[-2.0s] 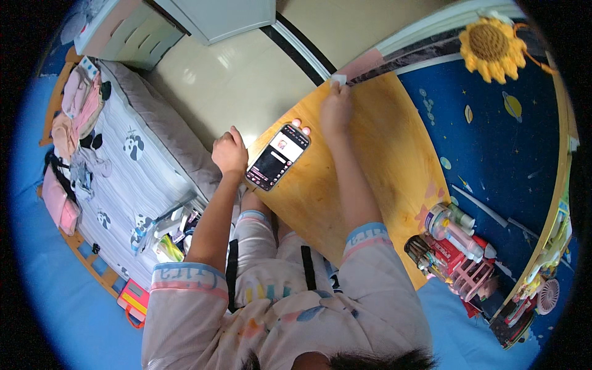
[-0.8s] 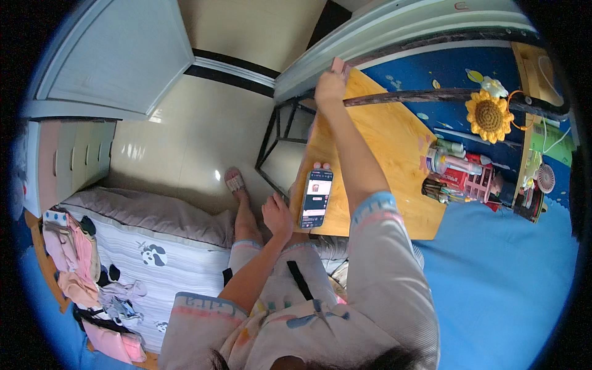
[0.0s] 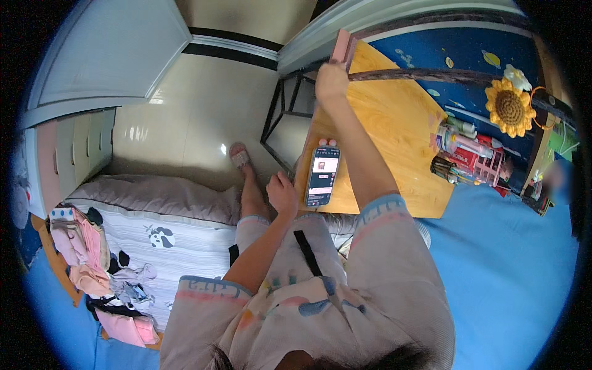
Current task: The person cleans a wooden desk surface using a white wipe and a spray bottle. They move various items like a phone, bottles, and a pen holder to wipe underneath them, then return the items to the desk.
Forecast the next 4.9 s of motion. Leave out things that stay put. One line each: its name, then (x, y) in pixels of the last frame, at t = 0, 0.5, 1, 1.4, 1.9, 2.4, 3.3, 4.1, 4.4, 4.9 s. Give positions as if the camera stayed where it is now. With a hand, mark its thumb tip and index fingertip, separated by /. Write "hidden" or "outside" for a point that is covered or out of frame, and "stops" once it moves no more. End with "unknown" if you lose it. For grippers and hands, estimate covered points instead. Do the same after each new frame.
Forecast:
white wipe: hidden hidden hidden (340, 130) (367, 128) (375, 120) (354, 43) (353, 47) (353, 49) (352, 60)
left hand: (282, 173)/(283, 181) (281, 174)/(283, 183) (281, 172)/(282, 180) (278, 171)/(277, 178) (271, 172)/(269, 182) stops
right hand: (327, 69)/(328, 69) (339, 34)/(340, 35) (326, 79)/(328, 80) (351, 131)/(342, 122) (377, 133)/(370, 121) (380, 119)/(378, 112) (351, 47)/(355, 40) (355, 46)/(353, 39) (359, 54)/(354, 48) (352, 73)/(347, 68)

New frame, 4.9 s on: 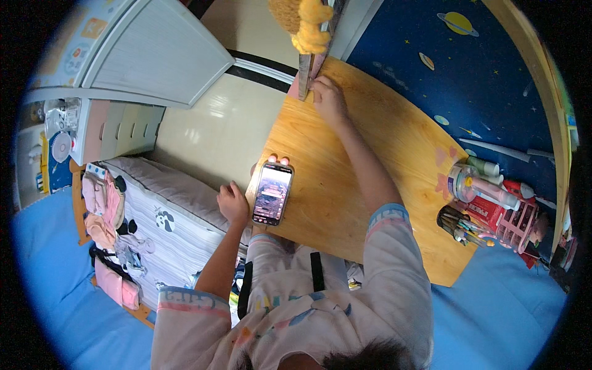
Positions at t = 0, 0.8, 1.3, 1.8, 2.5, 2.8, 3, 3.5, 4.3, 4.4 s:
white wipe: (319, 77) (316, 97) (314, 97) (318, 77) (314, 66) outside outside hidden hidden hidden
left hand: (235, 183)/(234, 189) (240, 174)/(248, 178) (245, 174)/(248, 181) stops
right hand: (317, 90)/(311, 85) (316, 96)/(311, 92) (314, 99)/(311, 95) (317, 72)/(310, 67) (312, 66)/(305, 62) outside outside (343, 29)/(337, 16) (350, 6)/outside (349, 12)/outside

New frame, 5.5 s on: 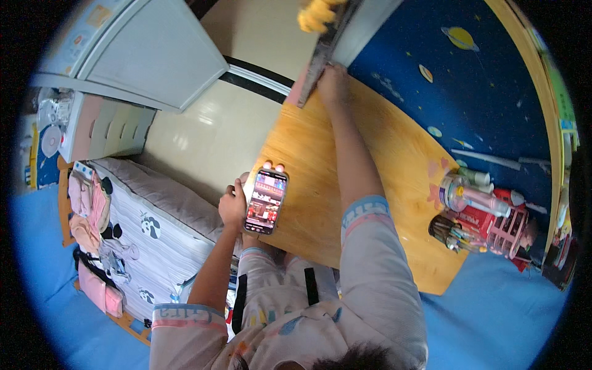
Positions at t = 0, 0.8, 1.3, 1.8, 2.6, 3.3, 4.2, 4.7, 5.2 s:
white wipe: hidden hidden hidden hidden hidden (452, 204) (293, 256) (349, 197) hidden
left hand: (237, 181)/(236, 191) (237, 180)/(237, 189) (254, 196)/(254, 187) (230, 182)/(249, 183) (230, 181)/(249, 180) (236, 179)/(253, 180) (256, 266)/(266, 265) (274, 266)/(274, 268) (269, 261)/(270, 259)
right hand: (325, 72)/(325, 69) (403, 118)/(405, 119) (346, 80)/(351, 77) (388, 103)/(387, 101) (436, 150)/(436, 144) (450, 219)/(456, 198) (300, 255)/(298, 255) (355, 196)/(348, 194) (321, 253)/(323, 247)

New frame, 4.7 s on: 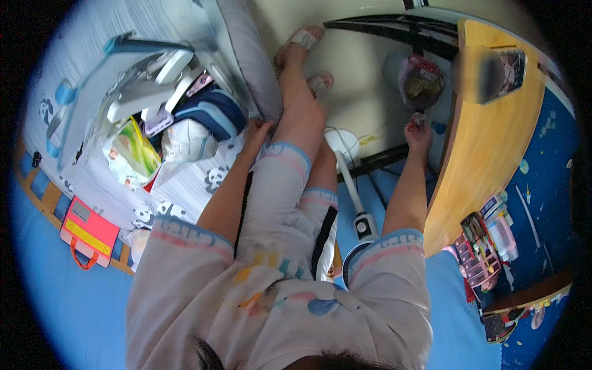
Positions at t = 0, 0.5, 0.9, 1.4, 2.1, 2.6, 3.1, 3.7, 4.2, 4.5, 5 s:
left hand: (272, 120)/(262, 121) (318, 110)/(314, 106) (508, 78)/(509, 75) (538, 137)/(550, 122) (485, 175)/(504, 160) (515, 173)/(532, 160) unknown
right hand: (426, 124)/(419, 115) (351, 147)/(355, 142) (397, 194)/(402, 185) (429, 245)/(427, 254) (471, 206)/(468, 215) (487, 217)/(478, 224) unknown

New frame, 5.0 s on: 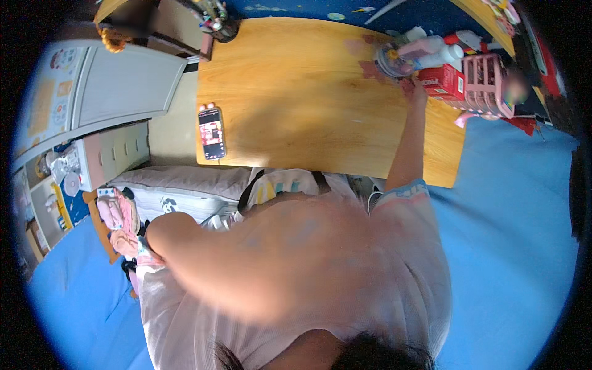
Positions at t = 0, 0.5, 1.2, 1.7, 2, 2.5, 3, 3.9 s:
round clear plastic container: (393, 60) (386, 60) (335, 46) (275, 33) (263, 27) (268, 21) (259, 26) (259, 26)
pink bottle: (421, 48) (412, 47) (352, 21) (277, 7) (255, 0) outside outside outside
left hand: (315, 275)/(369, 250) (192, 148)/(195, 143) (197, 146)/(200, 141) (198, 149)/(200, 143) (198, 145)/(200, 141) (205, 134)/(210, 129) (238, 33)/(212, 12) outside
right hand: (415, 75)/(411, 75) (400, 65)/(403, 66) (353, 48)/(355, 45) (285, 31)/(293, 31) (265, 28)/(282, 24) (270, 25)/(298, 13) (275, 32)/(307, 13) (439, 54)/(453, 60)

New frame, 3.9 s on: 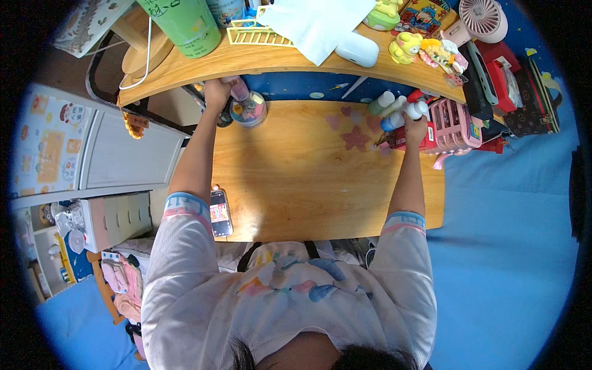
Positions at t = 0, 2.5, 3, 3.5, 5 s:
white and blue spray bottle: (404, 116) (269, 91) stops
pair of small pale green bottles: (386, 105) (386, 105) (386, 105) (386, 105) (295, 95)
right hand: (403, 111)/(416, 112) (322, 183)/(331, 172) (341, 197)/(352, 190) (338, 186)/(347, 179) (288, 110)/(315, 99)

